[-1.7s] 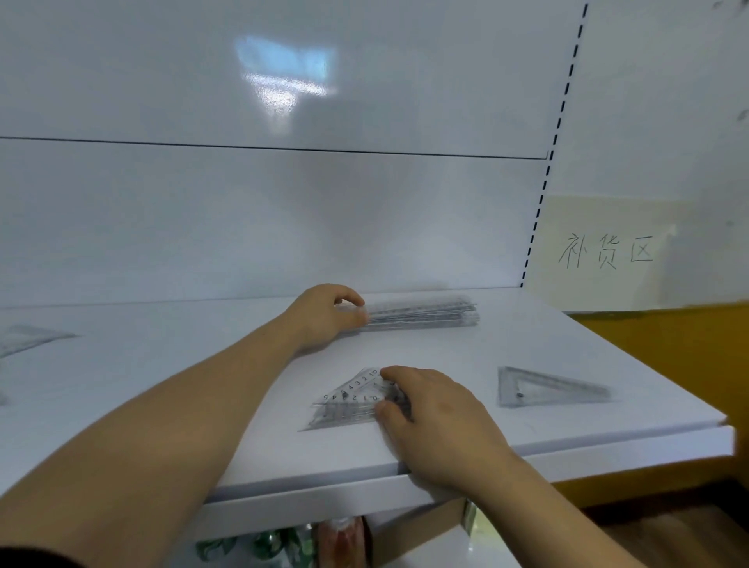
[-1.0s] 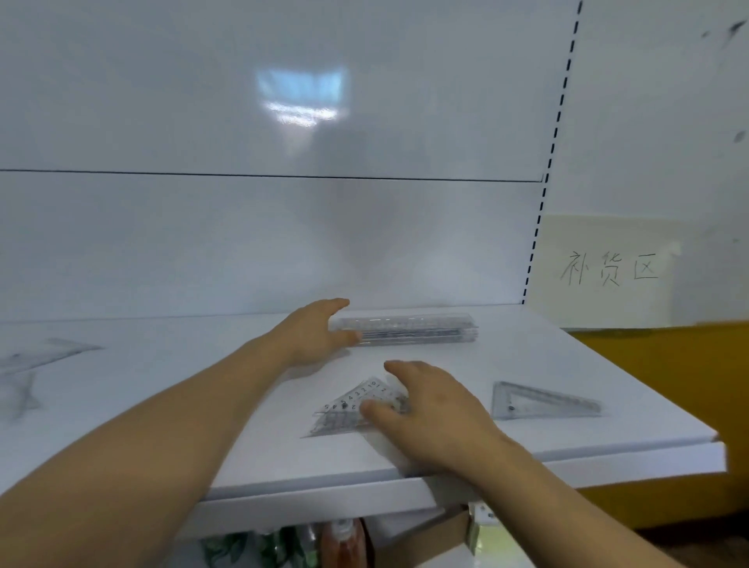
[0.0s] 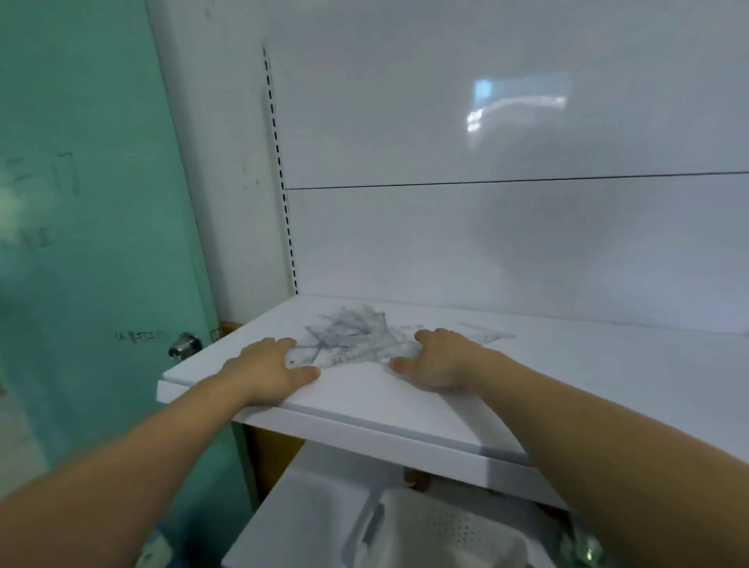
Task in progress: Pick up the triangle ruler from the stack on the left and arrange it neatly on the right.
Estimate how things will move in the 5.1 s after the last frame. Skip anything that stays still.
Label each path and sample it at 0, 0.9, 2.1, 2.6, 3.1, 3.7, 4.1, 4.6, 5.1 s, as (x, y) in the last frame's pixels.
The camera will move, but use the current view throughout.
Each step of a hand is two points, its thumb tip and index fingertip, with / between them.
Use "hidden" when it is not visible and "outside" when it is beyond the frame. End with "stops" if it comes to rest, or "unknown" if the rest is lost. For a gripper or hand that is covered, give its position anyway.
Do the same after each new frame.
clear triangle ruler: hidden (340, 327) (435, 345) outside outside outside outside outside outside
clear straight ruler: hidden (396, 326) (525, 304) outside outside outside outside outside outside
left hand: (327, 367)/(295, 338) (309, 323)/(325, 323) (409, 324)/(418, 323) outside outside outside outside outside (494, 423)/(457, 397)
right hand: (387, 359)/(417, 335) (404, 321)/(417, 335) (561, 334)/(575, 314) outside outside outside outside outside (588, 393)/(573, 357)

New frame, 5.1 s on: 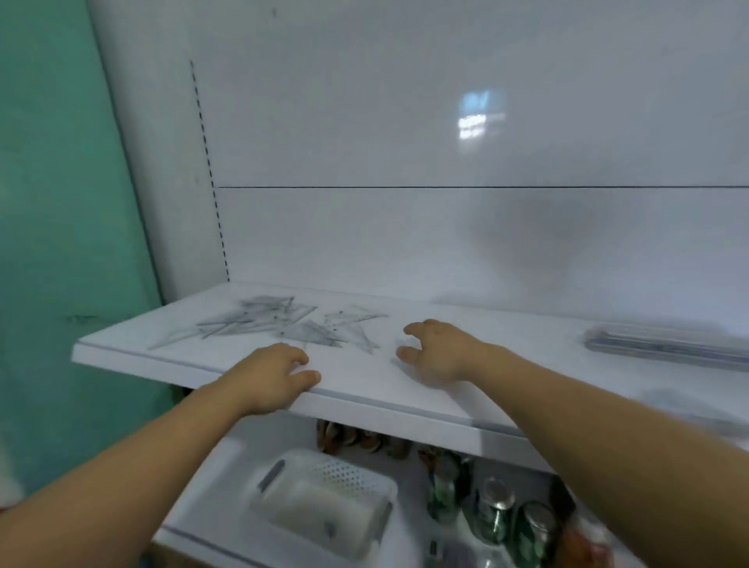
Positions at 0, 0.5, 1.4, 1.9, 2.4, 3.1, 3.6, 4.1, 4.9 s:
clear triangle ruler: hidden hidden (228, 305) (227, 284) (317, 297) outside outside outside outside
clear triangle ruler: hidden hidden (292, 304) (276, 288) (357, 303) outside outside outside hidden
left hand: (321, 370)/(309, 355) (214, 331)/(203, 311) (209, 304)/(217, 303) (193, 290)/(207, 288) (289, 303)/(300, 313) (746, 430)/(713, 409) outside outside outside
right hand: (395, 348)/(405, 326) (278, 333)/(300, 326) (297, 308)/(309, 291) (287, 297)/(304, 276) (382, 317)/(406, 289) outside outside outside outside

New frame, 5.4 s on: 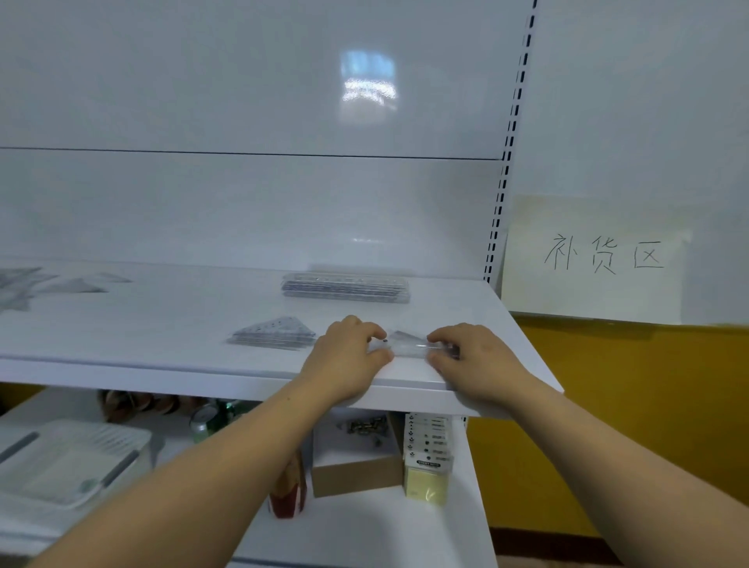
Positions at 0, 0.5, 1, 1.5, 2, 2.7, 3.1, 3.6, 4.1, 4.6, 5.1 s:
clear triangle ruler: (406, 343) (408, 341) hidden hidden hidden hidden hidden hidden (436, 345) stops
clear triangle ruler: hidden hidden hidden hidden hidden outside outside outside outside (161, 321) (270, 328)
clear triangle ruler: hidden hidden hidden hidden hidden (7, 281) outside outside (50, 251) (247, 339) (369, 338)
left hand: (393, 345)/(388, 333) (384, 343)/(387, 324) (187, 323)/(192, 294) outside outside outside outside outside outside (139, 334)/(165, 292) (252, 326)/(265, 307)
right hand: (428, 347)/(425, 334) (436, 342)/(432, 327) (245, 286)/(275, 267) outside/(49, 279) outside/(11, 261) (8, 277)/(30, 270) outside/(10, 286) outside/(4, 246) (41, 270)/(72, 248) (240, 362)/(275, 328) (384, 349)/(404, 324)

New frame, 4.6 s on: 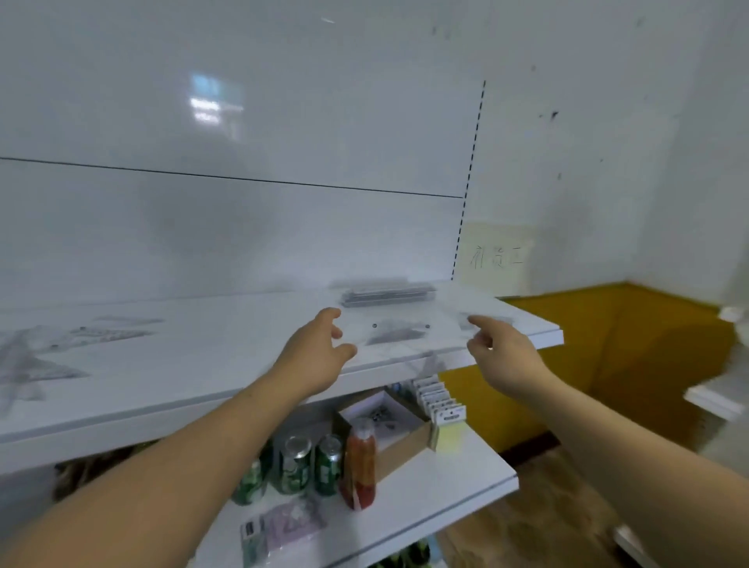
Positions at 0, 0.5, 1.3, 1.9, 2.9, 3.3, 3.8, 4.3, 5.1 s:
clear triangle ruler: (363, 328) (407, 324) (410, 324) hidden hidden hidden hidden hidden hidden
clear triangle ruler: (451, 323) (475, 315) (487, 314) hidden hidden hidden hidden hidden (475, 318)
clear triangle ruler: hidden hidden hidden hidden hidden outside outside outside (249, 345)
clear triangle ruler with bold markings: hidden hidden hidden hidden outside outside outside outside (339, 323)
left hand: (356, 341)/(341, 306) (398, 325)/(388, 311) (400, 334)/(380, 315) (272, 372)/(235, 344) outside outside outside outside (236, 351)/(232, 310)
right hand: (471, 334)/(468, 312) (494, 319)/(490, 304) (488, 316)/(478, 300) (329, 313)/(319, 293) outside outside outside outside (343, 340)/(362, 306)

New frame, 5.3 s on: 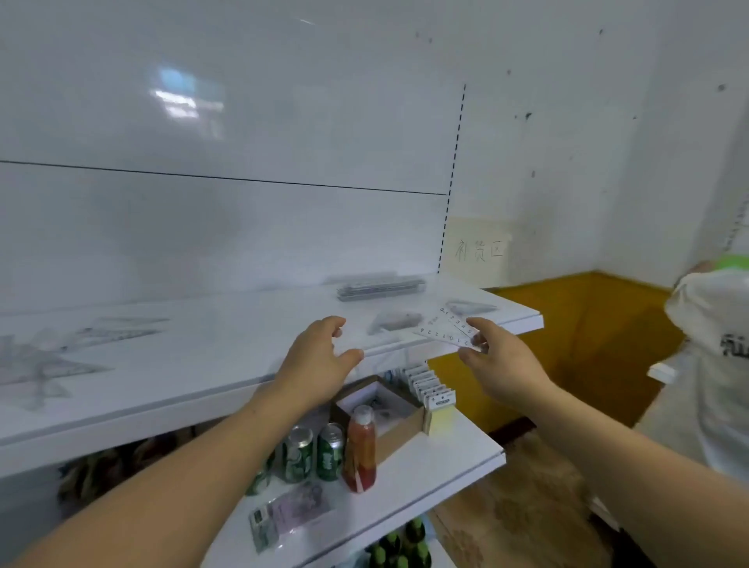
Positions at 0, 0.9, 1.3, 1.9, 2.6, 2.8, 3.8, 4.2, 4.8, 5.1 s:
clear triangle ruler: (364, 337) (404, 315) (408, 314) hidden hidden hidden hidden hidden hidden hidden
clear triangle ruler with bold markings: (448, 329) (468, 302) (463, 306) hidden hidden hidden hidden hidden hidden hidden
left hand: (360, 345)/(343, 313) (402, 316)/(387, 308) (408, 316)/(384, 305) (344, 364)/(302, 346) outside outside outside outside outside outside
right hand: (456, 344)/(465, 312) (478, 305)/(473, 290) (476, 308)/(465, 295) (361, 318)/(344, 297) (1, 376)/(13, 338) outside outside outside outside outside

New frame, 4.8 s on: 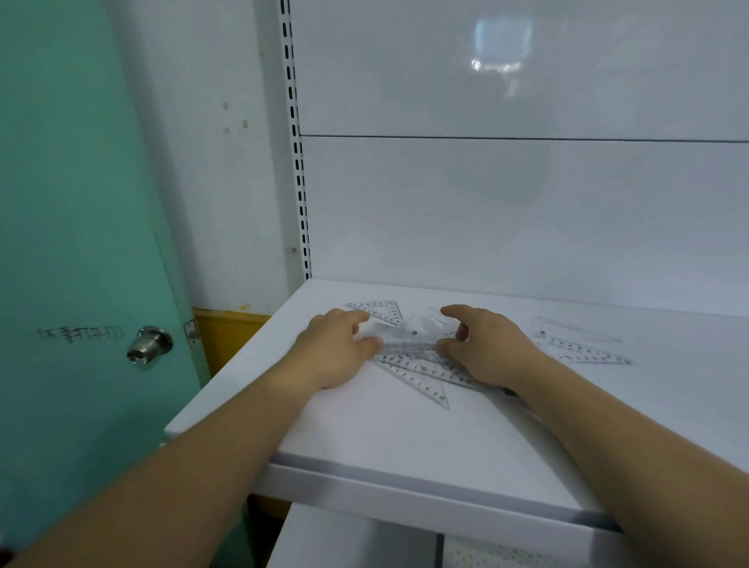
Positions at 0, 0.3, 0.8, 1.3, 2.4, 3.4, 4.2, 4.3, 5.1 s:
clear triangle ruler: (386, 335) (372, 329) (370, 312) (404, 289) outside outside hidden hidden hidden
clear triangle ruler: (429, 329) (431, 322) (430, 300) (480, 265) hidden outside hidden hidden hidden
left hand: (373, 331)/(372, 316) (346, 324)/(349, 301) (333, 304)/(347, 293) (381, 294)/(384, 264) outside outside outside outside (470, 429)/(416, 382)
right hand: (436, 335)/(440, 302) (442, 333)/(448, 299) (441, 314)/(444, 278) (497, 285)/(505, 241) unknown

